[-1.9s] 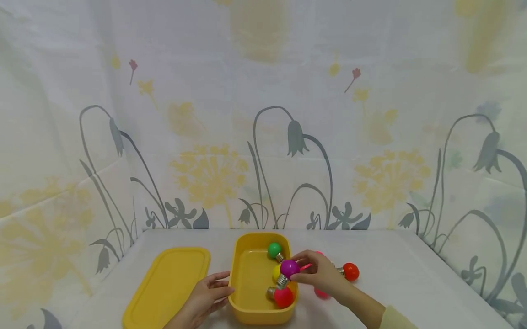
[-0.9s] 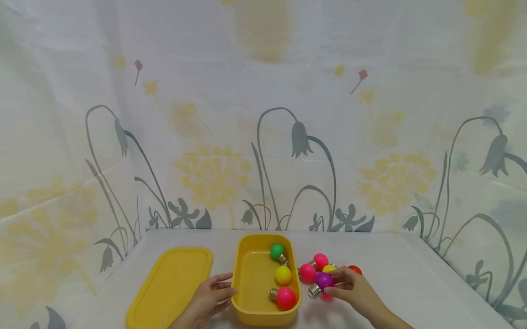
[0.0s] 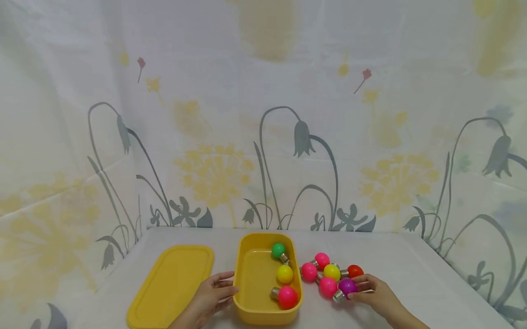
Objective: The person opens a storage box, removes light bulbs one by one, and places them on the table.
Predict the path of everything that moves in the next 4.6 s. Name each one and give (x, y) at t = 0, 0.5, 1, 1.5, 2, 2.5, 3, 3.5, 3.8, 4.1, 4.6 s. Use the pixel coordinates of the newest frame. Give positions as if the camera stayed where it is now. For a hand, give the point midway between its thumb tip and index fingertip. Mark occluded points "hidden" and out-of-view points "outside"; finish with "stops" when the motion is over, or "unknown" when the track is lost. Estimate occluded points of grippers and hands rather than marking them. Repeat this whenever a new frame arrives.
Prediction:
right hand: (350, 286) (351, 284) (352, 282) (357, 278) (354, 268) (344, 260) (328, 256) (308, 252) (292, 253) (282, 258) (268, 250)

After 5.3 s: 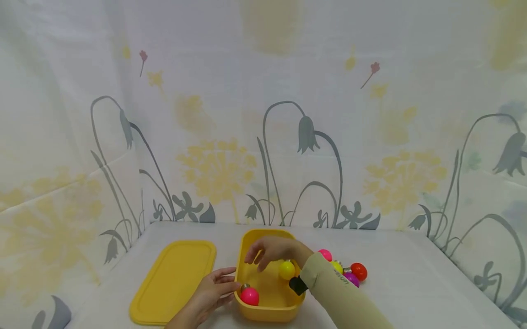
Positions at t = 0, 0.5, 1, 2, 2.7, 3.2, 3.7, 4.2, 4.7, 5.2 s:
pink light bulb: (249, 296) (249, 297) (251, 298) (256, 275) (273, 273) (302, 282) (321, 282) (340, 284) (353, 283) (365, 287)
right hand: (255, 265) (253, 292) (254, 295) (259, 272) (277, 271) (304, 279) (323, 279) (342, 280) (356, 281) (365, 284)

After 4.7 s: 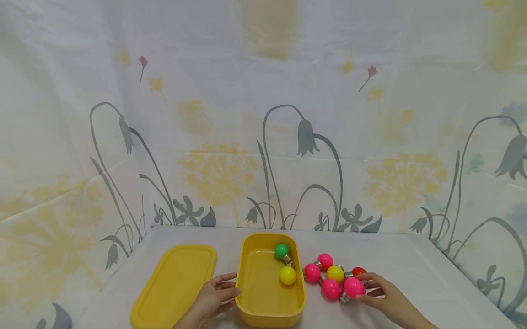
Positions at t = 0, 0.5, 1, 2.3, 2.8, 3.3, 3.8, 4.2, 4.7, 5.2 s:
pink light bulb: (354, 288) (366, 291) (372, 291) stops
right hand: (357, 286) (367, 288) (373, 287) unknown

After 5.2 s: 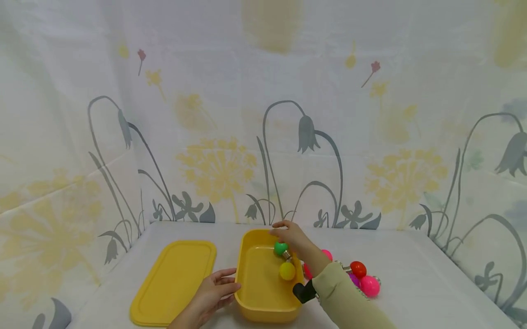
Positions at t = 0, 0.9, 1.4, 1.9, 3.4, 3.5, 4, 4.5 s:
yellow light bulb: (287, 271) (260, 246) (252, 249) (252, 253) (257, 261) (261, 262) (279, 261) (299, 264)
right hand: (273, 229) (266, 245) (259, 252) (258, 255) (264, 262) (266, 263) (285, 263) (305, 266)

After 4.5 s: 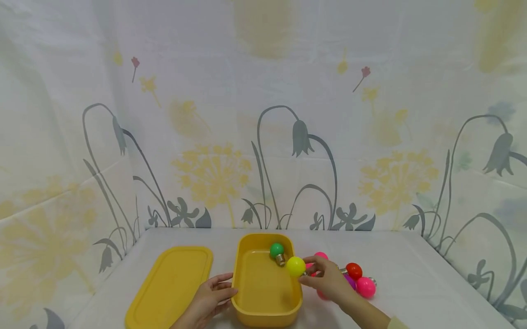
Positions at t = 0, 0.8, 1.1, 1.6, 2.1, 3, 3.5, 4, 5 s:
yellow light bulb: (296, 267) (314, 278) (309, 284) (307, 289) (311, 287) (311, 287) (311, 287) (311, 287) hidden
green light bulb: (277, 249) (277, 249) (277, 249) (277, 249) (277, 249) (277, 249) (277, 249) (277, 249) (255, 262)
right hand: (301, 269) (322, 283) (318, 291) (314, 296) (323, 293) (309, 258) (287, 244) (271, 238) (259, 260)

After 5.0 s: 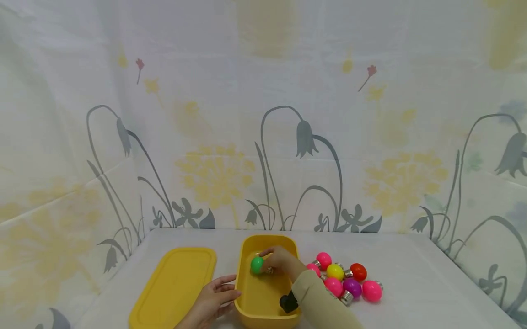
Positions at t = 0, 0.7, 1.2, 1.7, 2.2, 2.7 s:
green light bulb: (258, 264) (253, 262) (255, 260) (262, 270) (285, 279) (314, 288)
right hand: (263, 262) (257, 261) (259, 258) (267, 268) (289, 278) (315, 286)

